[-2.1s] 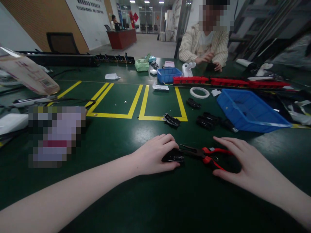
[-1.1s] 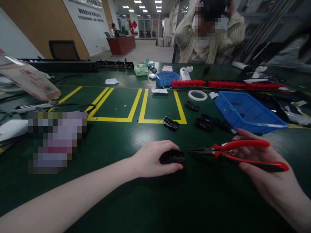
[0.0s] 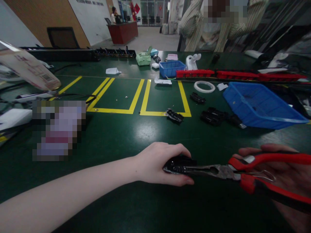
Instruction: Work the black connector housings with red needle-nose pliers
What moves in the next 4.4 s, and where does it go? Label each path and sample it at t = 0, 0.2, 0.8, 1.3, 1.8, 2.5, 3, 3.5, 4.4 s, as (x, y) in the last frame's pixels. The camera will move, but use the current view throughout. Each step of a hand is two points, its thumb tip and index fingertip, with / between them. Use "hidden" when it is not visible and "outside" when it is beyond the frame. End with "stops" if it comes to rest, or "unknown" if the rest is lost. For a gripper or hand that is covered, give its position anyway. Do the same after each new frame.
red-handled needle-nose pliers: (245, 173) (243, 173) (234, 169) (222, 164) (222, 162) (222, 163) (222, 163) (223, 163) (226, 165)
left hand: (193, 187)/(191, 163) (193, 187)/(191, 164) (192, 189)/(190, 166) (193, 188)/(189, 167) (193, 187)/(187, 166) (193, 188)/(187, 166) (193, 189)/(186, 167) (192, 189)/(185, 168) (199, 193)/(187, 167)
right hand: (293, 155)/(262, 149) (267, 173)/(252, 148) (259, 167)/(242, 150) (232, 158)/(224, 145) (232, 156)/(225, 142) (234, 156)/(227, 142) (232, 156)/(227, 144) (236, 154)/(228, 143) (238, 155)/(230, 143)

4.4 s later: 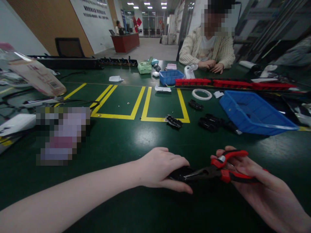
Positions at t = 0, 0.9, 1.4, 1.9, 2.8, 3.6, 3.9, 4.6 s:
left hand: (198, 197)/(186, 172) (199, 199)/(187, 175) (198, 199)/(187, 175) (197, 199)/(185, 175) (195, 198)/(184, 174) (190, 194)/(191, 168) (190, 186)/(192, 163) (191, 186)/(190, 164)

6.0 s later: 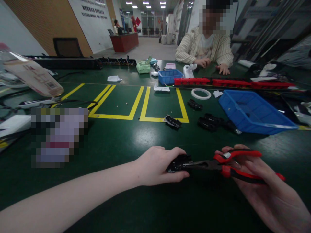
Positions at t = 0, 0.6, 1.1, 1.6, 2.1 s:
red-handled needle-nose pliers: (225, 166) (222, 165) (224, 169) (227, 171) (236, 155)
black connector housing: (178, 164) (177, 165) (178, 170) (178, 177) (174, 169)
left hand: (189, 177)/(187, 158) (188, 179)/(187, 163) (188, 185)/(191, 164) (190, 189)/(199, 166) (184, 173)/(187, 164)
right hand: (242, 155)/(233, 147) (244, 153)/(231, 150) (242, 158)/(231, 150) (242, 161)/(231, 151) (256, 147)/(247, 141)

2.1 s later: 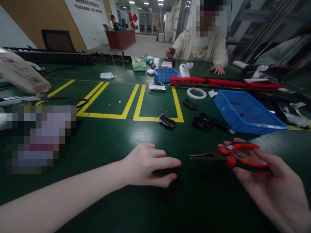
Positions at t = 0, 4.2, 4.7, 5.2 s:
red-handled needle-nose pliers: (229, 156) (194, 159) (199, 158) (198, 156)
right hand: (248, 148)/(240, 142) (194, 150)/(190, 147) (195, 149)/(192, 145) (197, 148)/(194, 145)

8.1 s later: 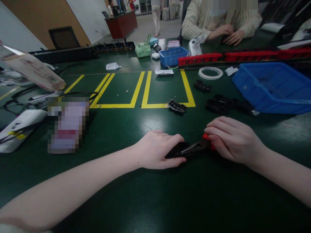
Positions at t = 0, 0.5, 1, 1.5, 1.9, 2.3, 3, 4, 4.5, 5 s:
red-handled needle-nose pliers: (208, 142) (209, 141) (209, 141) (210, 140) (212, 139) (212, 138) (210, 138) (213, 133) (215, 128) (218, 126)
left hand: (185, 161)/(182, 145) (185, 161)/(182, 145) (184, 160)/(182, 145) (184, 167)/(187, 137) (184, 174)/(183, 131) (184, 169)/(181, 131) (182, 168)/(187, 130) unknown
right hand: (208, 135)/(206, 137) (209, 134)/(206, 136) (208, 134)/(206, 137) (209, 133)/(207, 135) (212, 131)/(210, 133) (211, 131)/(209, 132) (209, 132)/(208, 132) (212, 127)/(212, 131) (217, 122)/(218, 127) (218, 127)/(217, 119)

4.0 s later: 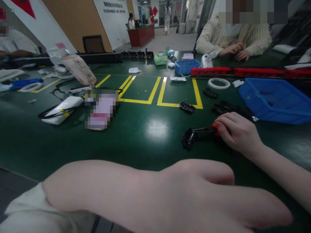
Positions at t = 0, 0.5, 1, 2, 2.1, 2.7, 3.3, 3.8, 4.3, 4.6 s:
red-handled needle-nose pliers: (215, 129) (217, 127) (220, 125) (221, 137) (223, 136) (220, 141) (220, 141) (216, 142) stops
black connector housing: (189, 138) (189, 138) (189, 138) (182, 139) (182, 138) (184, 138) (184, 139) stops
right hand: (214, 125)/(215, 127) (219, 121)/(220, 127) (219, 126)/(220, 121) (218, 143)/(223, 126) (220, 143)/(223, 126) (219, 148)/(220, 130) (219, 150)/(220, 134) (217, 149)/(217, 135) (218, 149)/(218, 136) (215, 150)/(214, 139)

